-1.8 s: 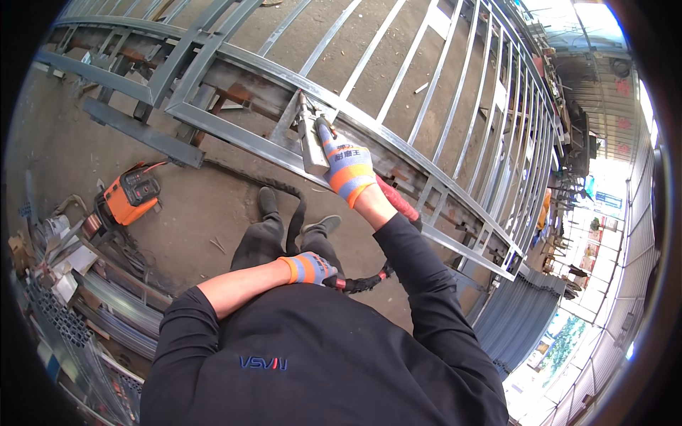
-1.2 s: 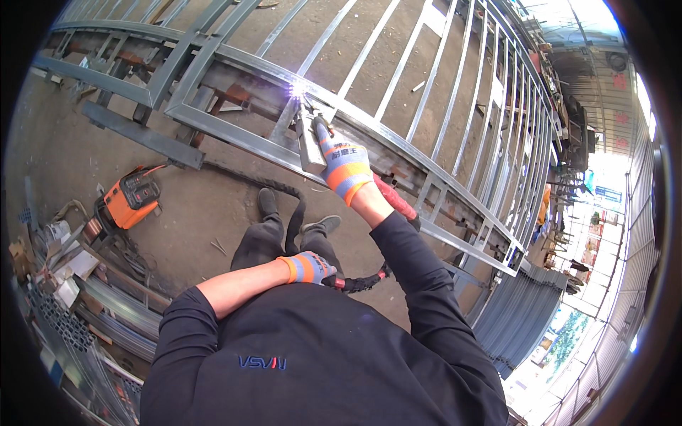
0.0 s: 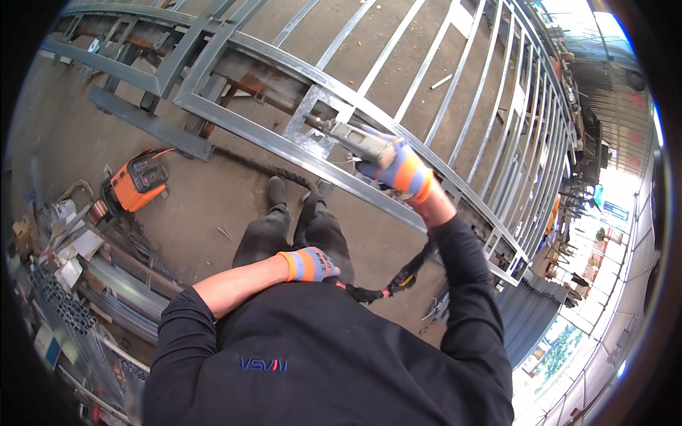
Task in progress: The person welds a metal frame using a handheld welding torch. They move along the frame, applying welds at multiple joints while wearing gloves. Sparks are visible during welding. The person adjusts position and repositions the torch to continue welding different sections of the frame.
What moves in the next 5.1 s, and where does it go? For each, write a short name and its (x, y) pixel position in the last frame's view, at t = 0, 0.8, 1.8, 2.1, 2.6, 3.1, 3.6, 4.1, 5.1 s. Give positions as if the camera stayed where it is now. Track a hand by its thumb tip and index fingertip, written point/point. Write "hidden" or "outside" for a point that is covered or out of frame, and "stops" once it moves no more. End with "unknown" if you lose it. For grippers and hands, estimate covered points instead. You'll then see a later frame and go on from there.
handheld welding torch: (360, 142) (350, 120) (352, 120) (355, 122) (376, 132) (383, 148) (380, 147) (383, 147) (464, 183)
black-sleeved welding cable with red tape: (343, 286) (379, 280) (383, 281) (384, 282) (387, 279) (382, 274) (385, 273) (384, 273) (417, 286)
left hand: (326, 278)/(329, 274) (340, 263)/(342, 264) (340, 263)/(343, 263) (341, 263)/(343, 263) (350, 264)/(351, 263) (363, 267)/(367, 265) (366, 265)/(371, 263) (365, 266)/(369, 264) (401, 286)/(404, 273)
right hand: (359, 166)/(351, 131) (363, 139)/(355, 140) (365, 142)/(352, 137) (366, 143)/(354, 139) (389, 154)/(376, 146) (396, 169)/(381, 160) (393, 169)/(379, 158) (397, 166)/(381, 157) (469, 203)/(457, 186)

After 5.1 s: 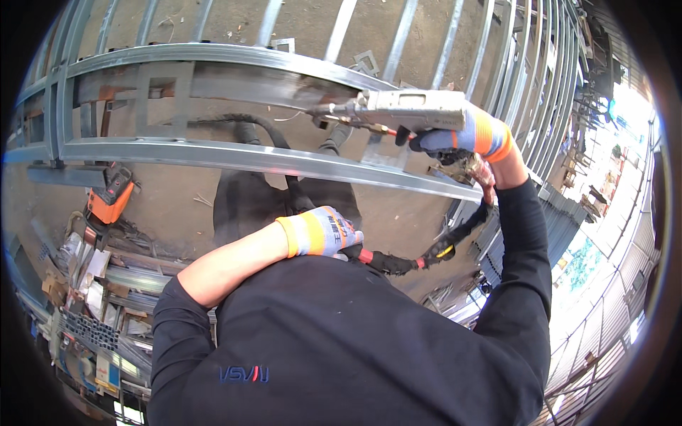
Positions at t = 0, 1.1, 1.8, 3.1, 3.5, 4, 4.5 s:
handheld welding torch: (403, 110) (412, 146) (418, 148) (439, 158) (438, 153) stops
black-sleeved welding cable with red tape: (365, 257) (406, 248) (409, 248) (423, 245) stops
left hand: (342, 260)/(348, 239) (394, 254)/(398, 236) (392, 253)/(396, 235) (408, 251)/(410, 236) (409, 249)/(410, 233) stops
right hand: (416, 144)/(392, 116) (427, 172)/(415, 153) (435, 170)/(420, 154) (453, 179)/(437, 162) (451, 176)/(433, 152) stops

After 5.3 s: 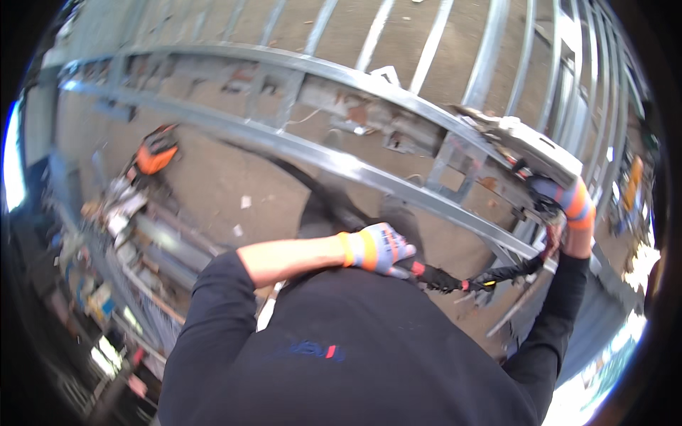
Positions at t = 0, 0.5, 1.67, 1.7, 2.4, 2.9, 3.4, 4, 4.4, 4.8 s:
handheld welding torch: (530, 147) (584, 209) (580, 251) (576, 247) (489, 193) (486, 195) (483, 191) (486, 193) (492, 196) (502, 204)
black-sleeved welding cable with red tape: (418, 269) (440, 275) (524, 325) (520, 322) (471, 318) (475, 316) stops
orange and black wire feeder: (156, 152) (156, 152) (332, 265) (329, 264) (207, 182) stops
left hand: (397, 277)/(396, 254) (431, 287)/(421, 264) (515, 331)/(516, 311) (511, 329)/(511, 309) (458, 324)/(457, 303) (464, 323)/(461, 301) (466, 324)/(461, 303) (465, 325)/(461, 303) (464, 325)/(460, 303) (466, 325)/(466, 305)
right hand: (534, 183)/(526, 150) (574, 237)/(578, 203) (579, 271)/(576, 247) (575, 267)/(571, 244) (497, 218)/(484, 199) (495, 217)/(479, 196) (492, 214)/(476, 192) (495, 216)/(480, 197) (498, 221)/(482, 200) (511, 228)/(500, 207)

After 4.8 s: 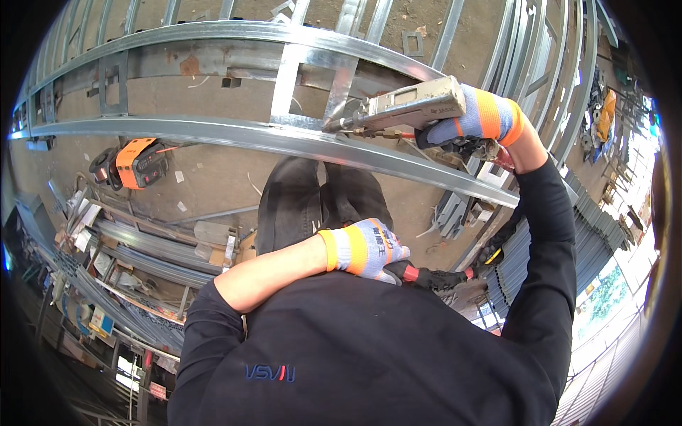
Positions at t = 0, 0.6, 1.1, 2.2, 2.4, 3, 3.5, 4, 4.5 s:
handheld welding torch: (408, 108) (405, 113) (407, 112) (425, 129) (357, 138) (340, 121) (339, 123) (340, 122) (347, 124)
black-sleeved welding cable with red tape: (411, 274) (414, 273) (416, 273) (413, 268) (394, 253) (382, 249) stops
left hand: (394, 283)/(394, 255) (398, 282)/(397, 254) (401, 284)/(399, 255) (396, 277)/(394, 251) (376, 260)/(379, 236) (363, 256)/(368, 235) (360, 257)/(370, 234) unknown
right hand: (429, 141)/(408, 113) (426, 146)/(399, 116) (422, 143)/(397, 111) (440, 159)/(410, 115) (386, 155)/(353, 108) (367, 140)/(344, 102) (351, 154)/(344, 102) (358, 150)/(346, 101) (371, 148)/(350, 100)

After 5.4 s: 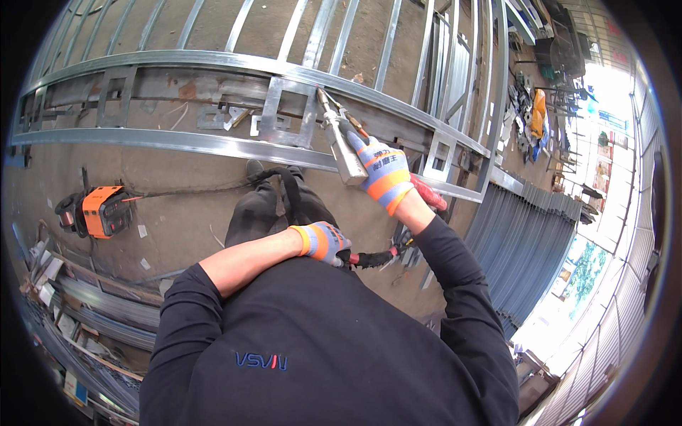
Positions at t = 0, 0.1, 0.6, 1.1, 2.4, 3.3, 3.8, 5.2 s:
handheld welding torch: (343, 147) (342, 146) (337, 148) (339, 147) (431, 187) (434, 163) (438, 164) (447, 170)
black-sleeved welding cable with red tape: (354, 258) (354, 258) (355, 257) (356, 255) (423, 258) (431, 246) (435, 246) (441, 248)
left hand: (338, 264)/(343, 246) (338, 264)/(342, 247) (339, 264)/(341, 246) (341, 263)/(341, 246) (415, 266)/(410, 248) (425, 255)/(422, 243) (429, 255)/(424, 241) (436, 254)/(430, 243)
right hand: (359, 165)/(344, 127) (361, 165)/(345, 128) (357, 165)/(340, 130) (362, 164)/(343, 129) (440, 202)/(434, 174) (439, 183)/(438, 154) (448, 181)/(442, 156) (454, 190)/(451, 168)

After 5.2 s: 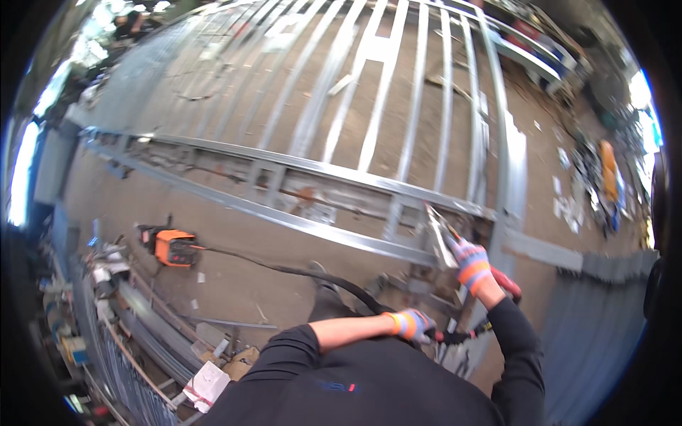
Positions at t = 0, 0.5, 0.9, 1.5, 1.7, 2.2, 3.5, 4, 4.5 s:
handheld welding torch: (441, 242) (442, 240) (443, 240) (441, 246) (450, 247) (437, 226) (434, 216) (441, 221) (462, 229)
black-sleeved welding cable with red tape: (439, 337) (438, 335) (437, 337) (436, 337) (434, 336) (433, 345) (449, 325) (449, 326) (469, 326)
left hand: (427, 343)/(427, 331) (427, 343)/(428, 329) (426, 344)/(428, 331) (426, 344)/(426, 331) (423, 343)/(422, 330) (414, 351)/(417, 336) (429, 334)/(426, 319) (430, 334)/(427, 321) (447, 335)/(446, 321)
right hand: (453, 266)/(446, 239) (449, 262)/(446, 235) (456, 262)/(446, 235) (456, 263)/(445, 231) (457, 266)/(451, 231) (449, 244)/(436, 233) (447, 229)/(423, 206) (455, 236)/(438, 225) (477, 242)/(461, 231)

